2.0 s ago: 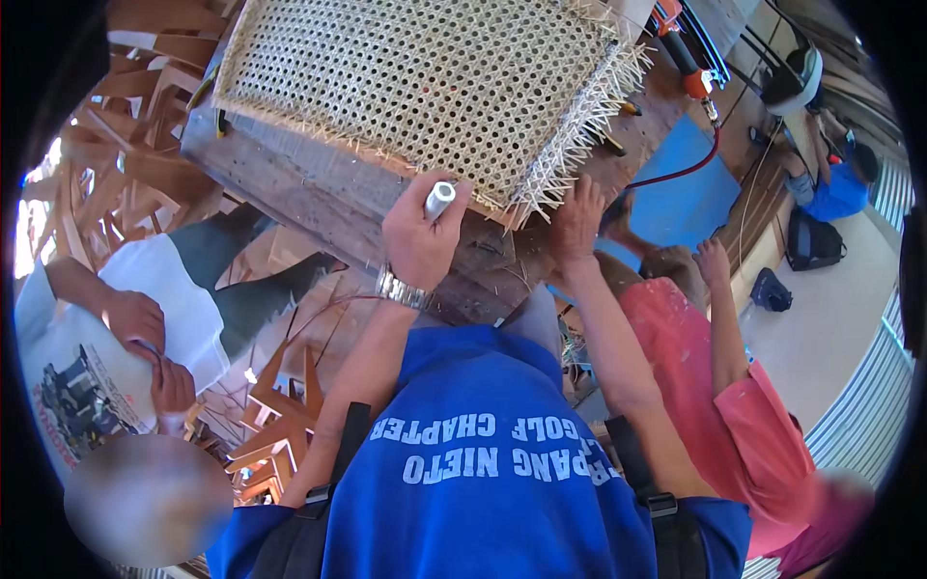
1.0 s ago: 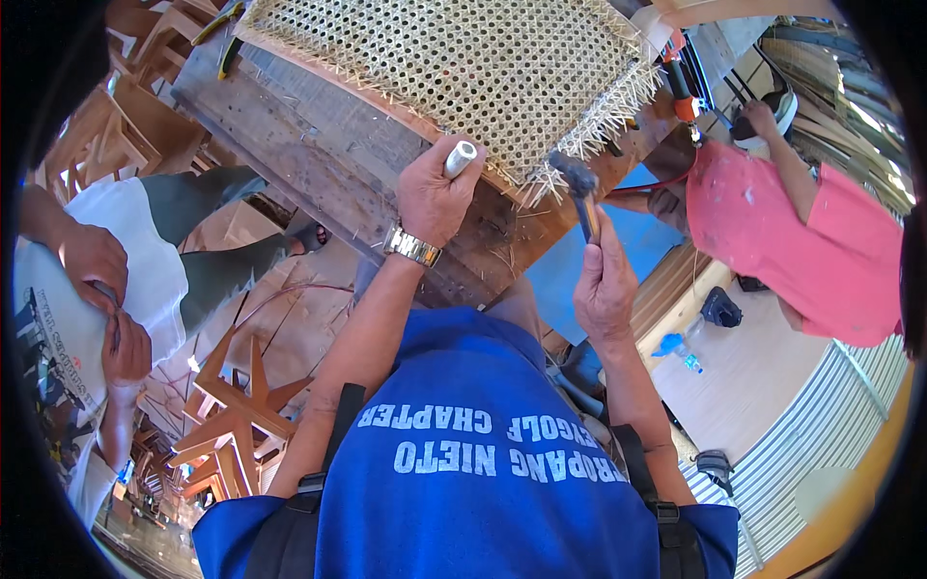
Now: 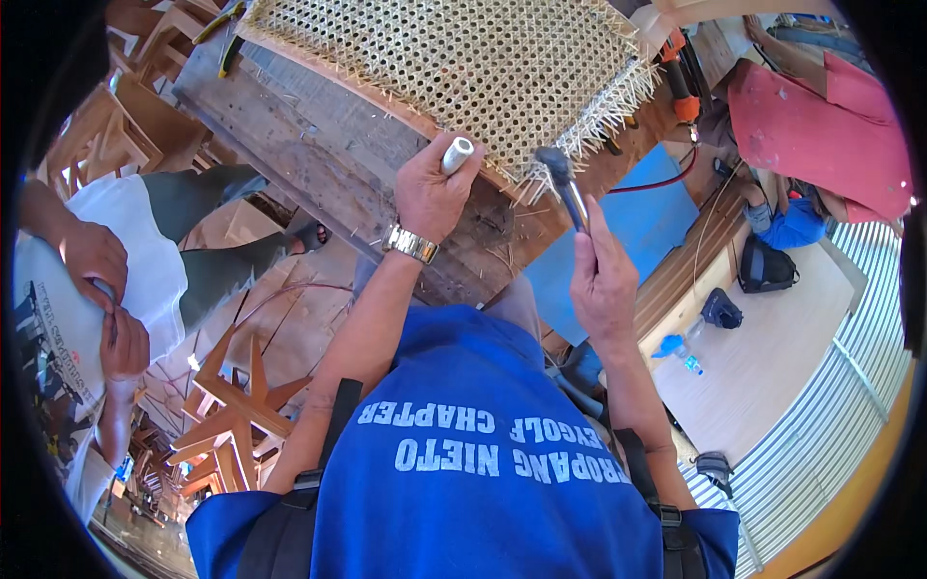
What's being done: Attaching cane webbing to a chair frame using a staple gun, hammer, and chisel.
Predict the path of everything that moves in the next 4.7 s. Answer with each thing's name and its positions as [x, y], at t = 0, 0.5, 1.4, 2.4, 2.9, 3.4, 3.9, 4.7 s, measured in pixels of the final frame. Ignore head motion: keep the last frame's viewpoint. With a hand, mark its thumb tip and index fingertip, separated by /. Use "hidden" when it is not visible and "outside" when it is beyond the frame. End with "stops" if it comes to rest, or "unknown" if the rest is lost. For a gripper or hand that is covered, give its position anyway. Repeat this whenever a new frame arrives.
metal claw hammer: [568, 194] [583, 202] [547, 201] [554, 205] hidden hidden hidden hidden
white-handled chisel: [455, 158] [458, 159] [451, 250] [476, 237] [507, 218] [547, 306] [529, 368] [527, 365]
left hand: [479, 149]/[471, 146] [481, 149]/[472, 143] [470, 241]/[460, 211] [521, 230]/[525, 171] [515, 224]/[514, 179] [546, 310]/[584, 294] [466, 192]/[496, 129] [254, 81]/[257, 67]
right hand: [574, 235]/[585, 199] [586, 237]/[595, 206] [552, 196]/[566, 171] [553, 199]/[567, 178] [550, 195]/[561, 174] [605, 233]/[572, 217] [548, 350]/[528, 335] [537, 359]/[528, 342]

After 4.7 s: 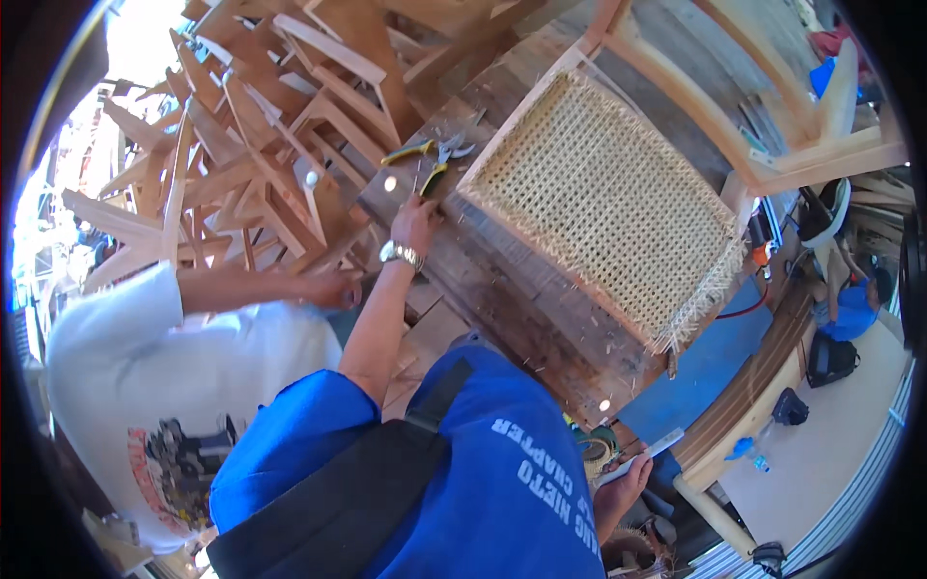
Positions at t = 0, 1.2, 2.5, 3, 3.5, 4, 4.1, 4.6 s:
metal claw hammer: hidden [683, 362] [683, 362] [683, 362] [668, 317] [684, 338] [696, 349] [699, 323]
white-handled chisel: [640, 459] [620, 390] [671, 399] [570, 325] [450, 332] [381, 278] [377, 205] [484, 95]
yellow-handled snips: [432, 159] [414, 141] [413, 166] [438, 192] stops
left hand: [435, 215]/[436, 202] [411, 155]/[396, 159] [410, 181]/[397, 171] [560, 315]/[572, 319] [452, 343]/[451, 327] [397, 273]/[401, 288] [397, 197]/[404, 206] [499, 89]/[503, 107]
right hand: [648, 454]/[642, 443] [615, 403]/[623, 391] [675, 392]/[682, 383] [576, 368]/[591, 358] [665, 329]/[676, 330] [667, 339]/[663, 349] [675, 340]/[665, 344] [684, 318]/[674, 307]

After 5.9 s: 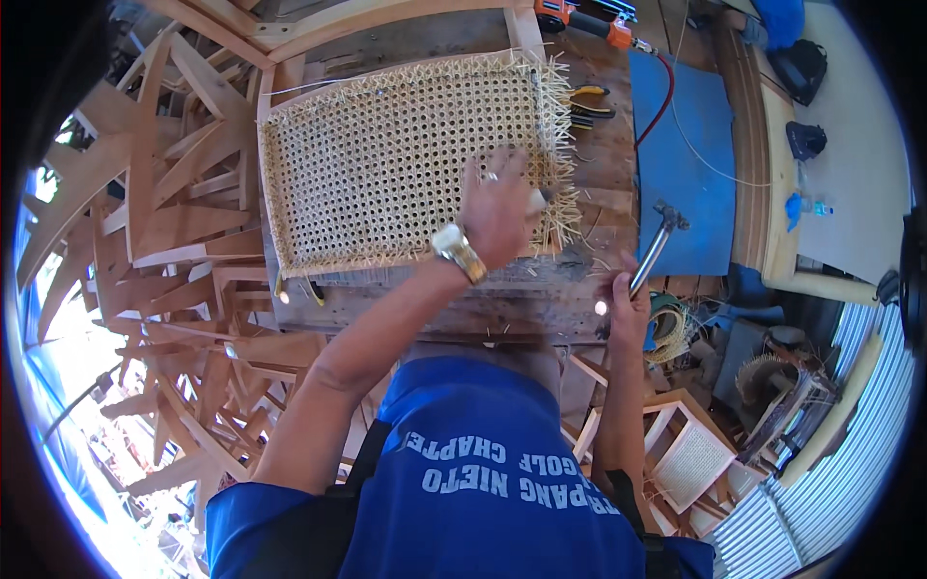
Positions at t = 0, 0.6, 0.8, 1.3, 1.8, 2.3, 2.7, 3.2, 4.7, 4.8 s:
metal claw hammer: [650, 258] [645, 259] [624, 245] [580, 177] [575, 172] [571, 173] [574, 163] [575, 161] [576, 230] [587, 207]
white-handled chisel: [530, 203] [391, 329] [320, 273] [350, 189] stops
left hand: [531, 206]/[516, 194] [398, 335]/[385, 323] [348, 288]/[344, 289] [369, 199]/[354, 204] stops
right hand: [624, 272]/[623, 254] [630, 288]/[622, 282] [617, 281]/[610, 274] [596, 222]/[600, 184] [590, 225]/[591, 183] [594, 220]/[590, 180] [595, 217]/[592, 175] [592, 217]/[594, 175] [596, 269]/[598, 232] [603, 254]/[608, 214]

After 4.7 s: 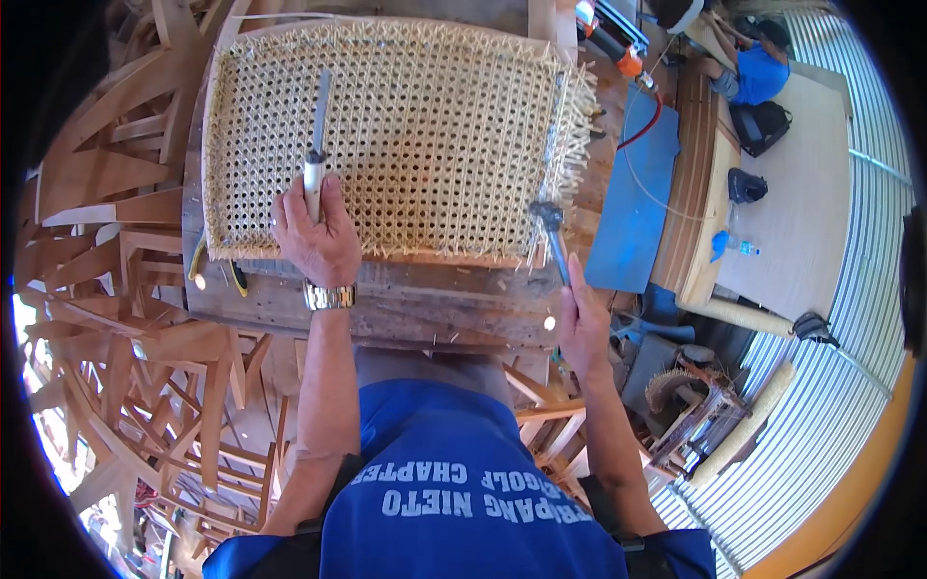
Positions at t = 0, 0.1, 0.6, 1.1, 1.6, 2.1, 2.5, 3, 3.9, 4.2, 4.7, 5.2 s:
metal claw hammer: [558, 249] [576, 229] [572, 159] [587, 133] [607, 174] [621, 279] [589, 311] [528, 330] [413, 274] [423, 267] [467, 292] [409, 344]
white-handled chisel: [316, 158] [310, 161] [317, 161] [319, 165] [324, 148] [512, 215] [259, 222] [295, 202] [212, 205] [221, 189] [322, 183] [340, 290]
left hand: [331, 177]/[304, 176] [330, 180]/[303, 178] [333, 182]/[308, 182] [333, 180]/[308, 183] [336, 171]/[312, 174] [506, 216]/[474, 198] [267, 249]/[262, 231] [267, 211]/[262, 182] [179, 202]/[181, 191] [196, 183]/[200, 171] [333, 180]/[334, 156] [352, 282]/[356, 250]
right hand: [568, 290]/[579, 254] [580, 277]/[594, 239] [584, 211]/[590, 179] [586, 181]/[594, 148] [612, 223]/[619, 195] [614, 315]/[617, 293] [582, 350]/[581, 335] [518, 375]/[518, 356] [438, 325]/[438, 294] [441, 326]/[447, 290] [472, 346]/[481, 311] [427, 364]/[442, 355]

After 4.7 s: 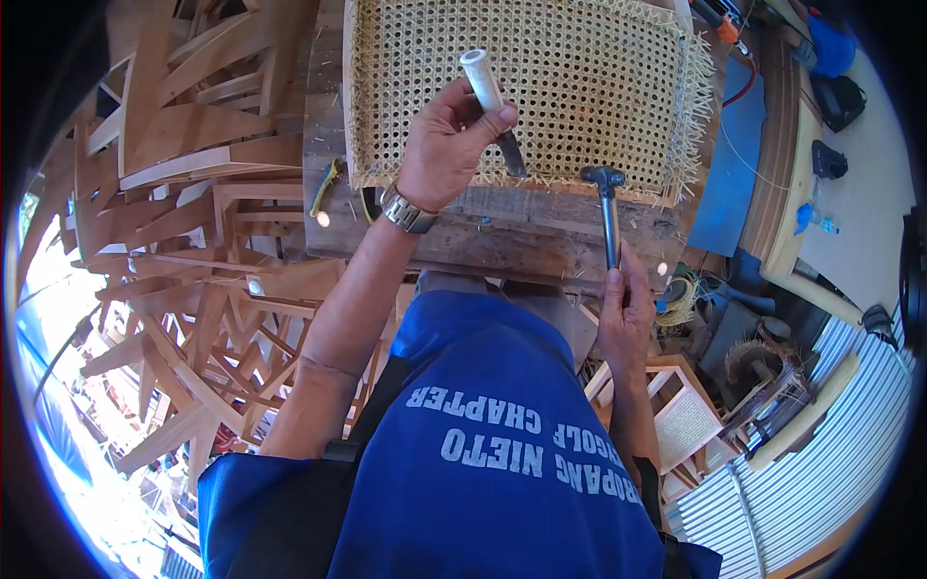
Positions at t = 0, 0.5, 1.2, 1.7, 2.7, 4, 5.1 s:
metal claw hammer: [610, 224] [539, 277] [543, 239] stops
white-handled chisel: [494, 111] [498, 214] [487, 208] [454, 207] [417, 253] [417, 232] [417, 232]
left hand: [506, 109]/[501, 90] [506, 208]/[513, 179] [488, 206]/[495, 173] [471, 198]/[480, 176] [435, 264]/[444, 249] [488, 216]/[493, 225] [500, 196]/[504, 203]
right hand: [613, 274]/[622, 243] [556, 297]/[568, 290] [557, 254]/[569, 233] [514, 202]/[503, 172] [508, 262]/[509, 257] [512, 196]/[510, 185] [535, 196]/[535, 181]

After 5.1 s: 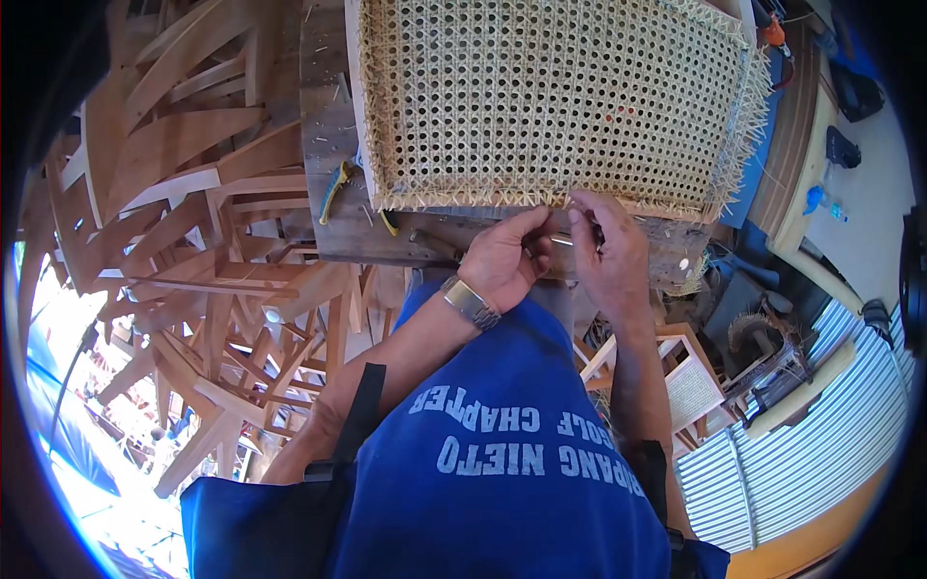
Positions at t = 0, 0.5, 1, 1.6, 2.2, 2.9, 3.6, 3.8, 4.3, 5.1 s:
orange pneumatic staple gun: [769, 23] [769, 23] [769, 23] [769, 23] [769, 23] [769, 23] [769, 23] [776, 8] [814, 69] [635, 286]
left hand: [536, 206]/[540, 213] [522, 192]/[542, 206] [531, 189]/[537, 201] [525, 188]/[533, 200] [516, 184]/[522, 186] [534, 180]/[533, 181] [515, 195]/[512, 191] [533, 188]/[529, 185] [535, 196]/[528, 188] [542, 185]/[535, 184]
right hand: [578, 214]/[578, 196] [575, 237]/[573, 222] [577, 245]/[574, 229] [580, 220]/[568, 189] [559, 208]/[539, 185] [589, 287]/[581, 269] [771, 40]/[780, 25] [757, 28]/outside [810, 67]/[818, 65] [642, 272]/[647, 260]

